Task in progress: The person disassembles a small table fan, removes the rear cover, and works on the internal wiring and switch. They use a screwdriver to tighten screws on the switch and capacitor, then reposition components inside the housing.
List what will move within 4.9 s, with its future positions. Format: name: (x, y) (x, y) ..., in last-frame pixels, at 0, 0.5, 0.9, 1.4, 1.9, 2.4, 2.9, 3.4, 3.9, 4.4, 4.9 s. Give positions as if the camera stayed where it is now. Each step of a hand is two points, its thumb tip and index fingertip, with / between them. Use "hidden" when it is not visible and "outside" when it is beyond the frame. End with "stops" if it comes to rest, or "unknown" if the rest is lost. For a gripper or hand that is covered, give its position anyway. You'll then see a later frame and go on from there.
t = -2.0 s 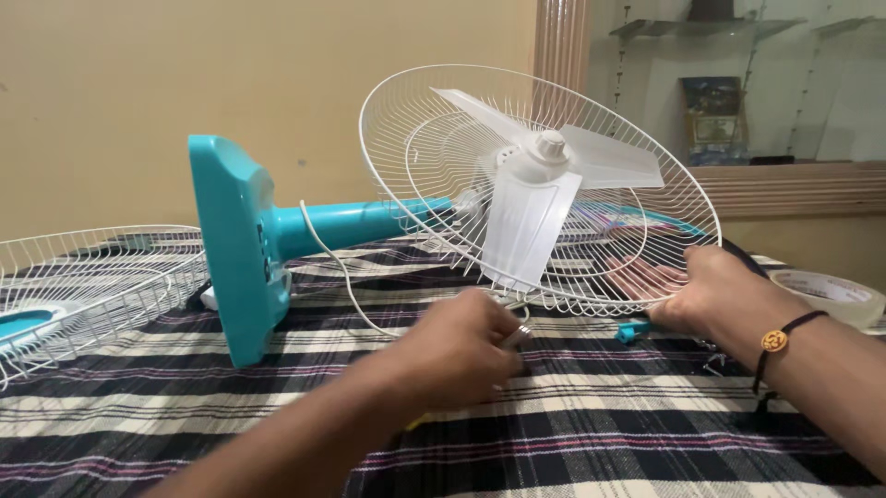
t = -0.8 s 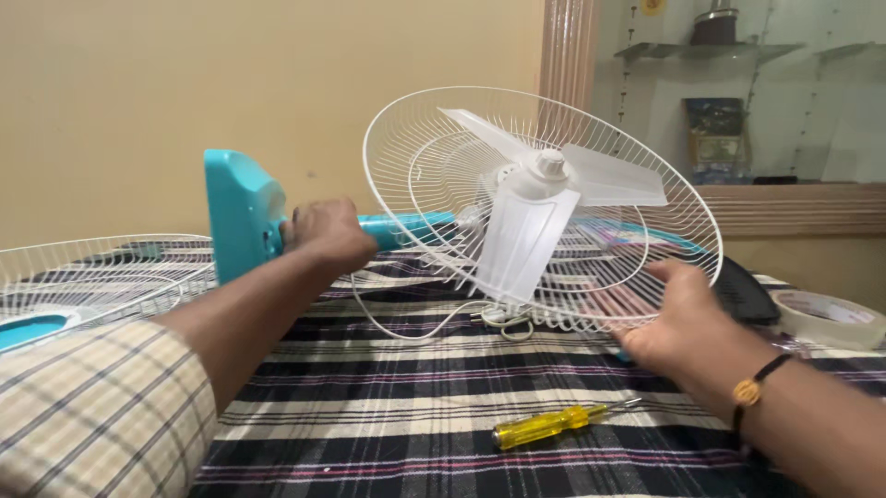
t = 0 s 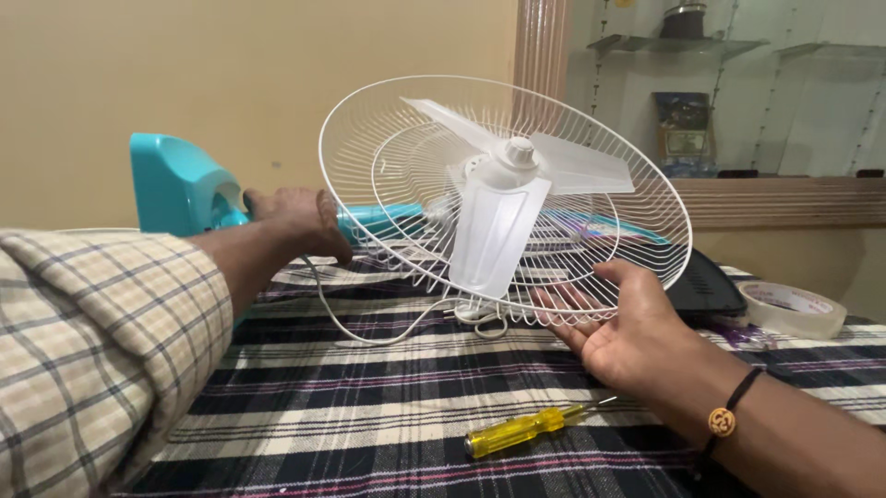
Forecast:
teal table fan with white blades: (408, 214) (411, 213) (418, 214) (416, 213) (416, 206) (409, 208) (423, 220) (435, 211) (420, 212) (413, 215) (363, 197)
left hand: (345, 263)/(322, 235) (342, 252)/(323, 241) (357, 269)/(329, 234) (358, 265)/(331, 225) (368, 256)/(329, 194) (362, 238)/(325, 193) (399, 264)/(332, 203) (413, 254)/(397, 202) (276, 224)/(194, 195) (333, 251)/(322, 243) (412, 188)/(327, 155)
right hand: (597, 270)/(572, 291) (570, 270)/(561, 300) (602, 266)/(591, 277) (583, 284)/(582, 290) (614, 250)/(613, 250) (600, 235)/(582, 234) (591, 246)/(587, 261) (598, 270)/(597, 278) (590, 274)/(592, 278) (587, 249)/(574, 263) (583, 194)/(562, 216)

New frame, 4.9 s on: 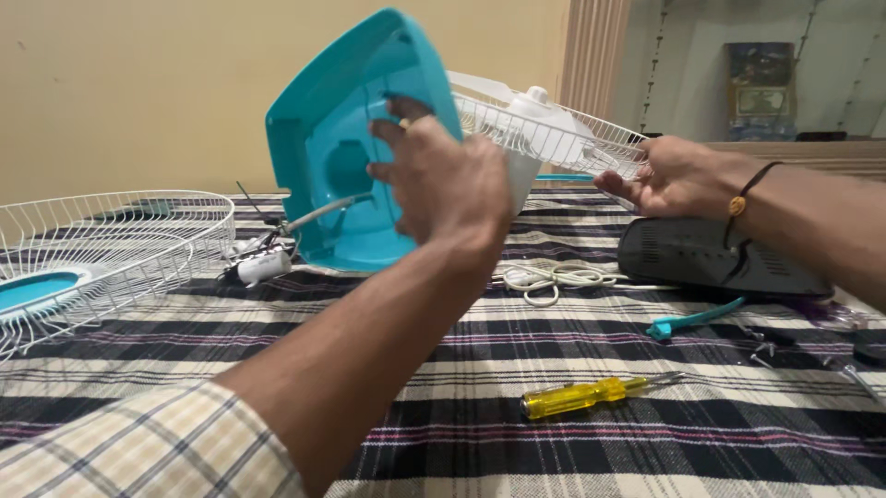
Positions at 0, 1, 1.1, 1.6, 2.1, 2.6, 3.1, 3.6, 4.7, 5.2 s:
teal table fan with white blades: (415, 152) (504, 187) (504, 192) (505, 191) (555, 192) (562, 186) (553, 199) (542, 199) (552, 199) (552, 199)
black push-button switch block: (252, 252) (252, 252) (252, 252) (252, 252) (252, 252) (252, 252) (252, 252) (337, 274) (462, 214) (561, 202)
white cylindrical capacitor: (263, 267) (263, 267) (263, 267) (263, 267) (263, 267) (263, 267) (263, 267) (328, 294) (469, 176) (597, 158)
left hand: (473, 136)/(386, 101) (518, 166)/(469, 167) (446, 144)/(401, 138) (354, 102)/(371, 147) (414, 108)/(432, 160) (432, 118)/(450, 159) (369, 218)/(380, 204) (368, 309)/(356, 259) (514, 163)/(502, 154) (586, 48)/(561, 115)
right hand: (645, 152)/(620, 177) (681, 200)/(660, 234) (680, 201)/(661, 236) (558, 230)/(579, 211) (632, 227)/(624, 213) (639, 214)/(641, 215) (634, 237)/(625, 247) (620, 210)/(677, 193) (562, 233)/(573, 197) (562, 198)/(546, 196)

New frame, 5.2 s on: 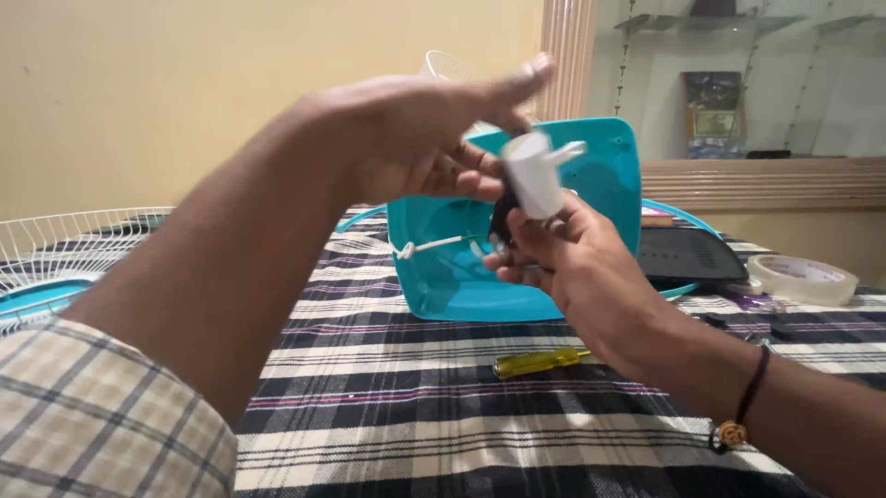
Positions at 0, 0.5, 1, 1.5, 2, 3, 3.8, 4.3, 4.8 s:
black push-button switch block: (507, 210) (551, 188) (573, 186) (582, 190) (582, 186) (582, 181) (560, 196) (573, 207) (591, 223)
white cylindrical capacitor: (533, 174) (609, 201) (636, 208) (645, 211) (645, 214) (631, 197) (557, 279) (520, 321) (520, 321)
white power cord: (413, 249) (452, 260) (436, 263) (435, 264) (440, 252) hidden (465, 260) stops
left hand: (530, 82)/(516, 137) (450, 275)/(442, 268) (427, 226)/(437, 212) (415, 270)/(407, 243) (425, 260)/(401, 225) (560, 207)/(539, 164) (529, 180)/(535, 179) (543, 177)/(551, 184) (552, 145)/(560, 124)
right hand: (518, 210)/(506, 208) (548, 212)/(529, 223) (567, 208)/(555, 215) (578, 208)/(564, 220) (575, 211)/(569, 213) (568, 215)/(550, 215) (532, 259)/(499, 312) (636, 204)/(630, 203) (607, 259)/(615, 260)

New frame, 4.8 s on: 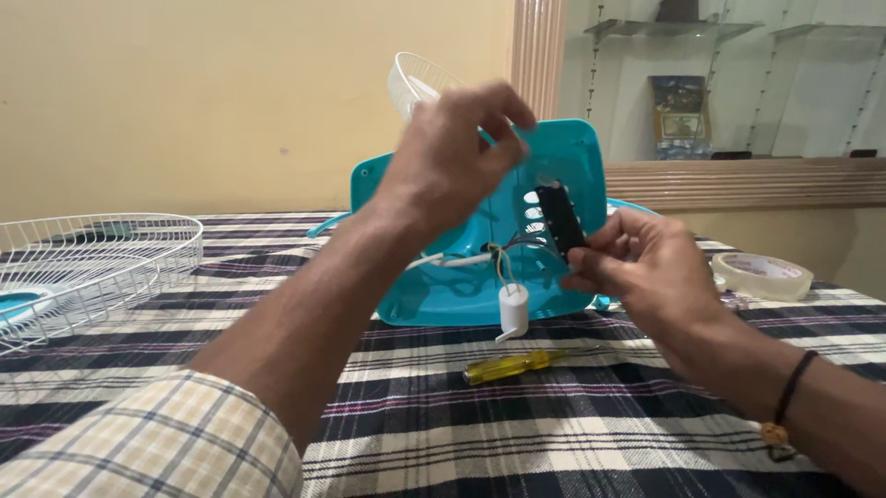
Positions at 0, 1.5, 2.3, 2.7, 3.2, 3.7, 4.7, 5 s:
teal table fan with white blades: (480, 210) (481, 214) (477, 208) (478, 208) (481, 208) (479, 209) (520, 202) (520, 202)
black push-button switch block: (559, 221) (545, 228) (542, 224) (546, 221) (545, 222) (545, 220) (577, 216) (577, 216)
left hand: (518, 143)/(526, 122) (547, 207)/(520, 128) (544, 206)/(520, 123) (546, 204)/(518, 115) (548, 208)/(519, 114) (537, 199)/(505, 104) (681, 302)/(680, 265) (671, 320)/(658, 289)
right hand: (575, 257)/(583, 259) (564, 257)/(560, 256) (574, 279)/(563, 260) (552, 284)/(624, 197) (545, 272)/(578, 244) (556, 285)/(594, 222) (719, 251)/(703, 248) (719, 256)/(704, 260)

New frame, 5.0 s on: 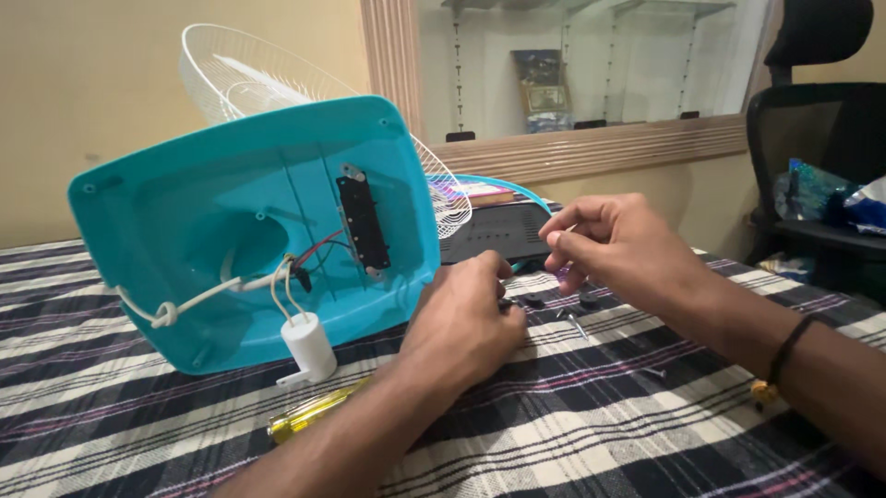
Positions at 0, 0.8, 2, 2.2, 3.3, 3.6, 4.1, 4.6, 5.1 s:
teal table fan with white blades: (263, 214) (263, 214) (263, 214) (263, 214) (263, 214) (263, 214) (222, 226) (224, 226) (229, 230)
black push-button switch block: (363, 221) (363, 221) (363, 221) (363, 221) (363, 221) (363, 221) (342, 230) stops
small metal screw: hidden hidden (505, 217) (516, 220) (517, 238) (473, 232) (362, 178) (348, 171) (346, 177)
left hand: (516, 311)/(505, 279) (509, 307)/(502, 305) (498, 219)/(491, 200) (508, 219)/(490, 190) (270, 87)/(259, 39) (353, 182)/(285, 94) (377, 218)/(281, 100) stops
right hand: (553, 238)/(544, 242) (545, 246)/(539, 250) (537, 217)/(525, 207) (528, 226)/(512, 220) (525, 244)/(521, 243) (482, 238)/(484, 243) (375, 185)/(380, 184) (360, 175)/(360, 173) (357, 178)/(360, 179)

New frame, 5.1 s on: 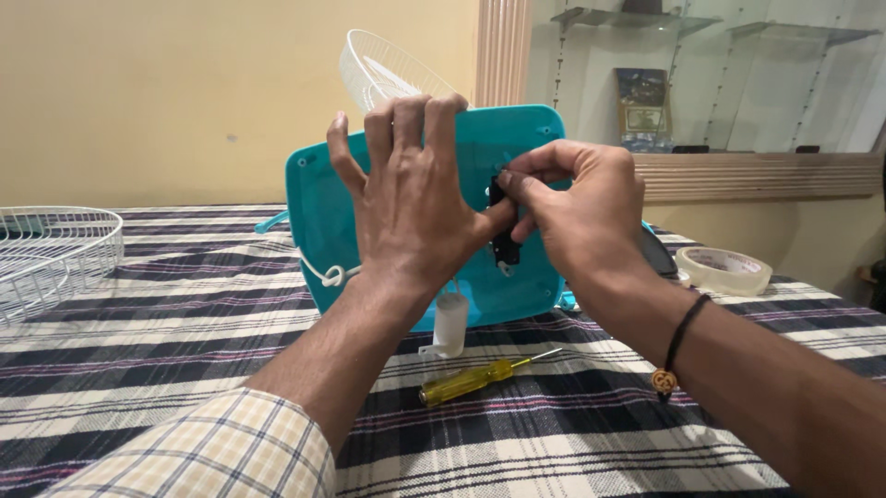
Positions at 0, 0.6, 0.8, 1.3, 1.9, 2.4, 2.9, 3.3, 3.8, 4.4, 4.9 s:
left hand: (512, 207)/(455, 104) (514, 214)/(456, 105) (506, 206)/(458, 105) (504, 196)/(458, 105) (508, 209)/(458, 107) (511, 208)/(458, 105) (521, 212)/(458, 105) (558, 194)/(501, 81) (651, 299)/(656, 251) (640, 321)/(608, 309) (621, 325)/(610, 313)
right hand: (505, 175)/(505, 176) (507, 171)/(508, 178) (500, 173)/(516, 175) (500, 173)/(519, 174) (503, 178)/(532, 161) (506, 175)/(512, 169) (543, 173)/(557, 170) (663, 228)/(666, 229) (686, 240)/(690, 241) (650, 278)/(654, 286) (646, 279)/(649, 286)

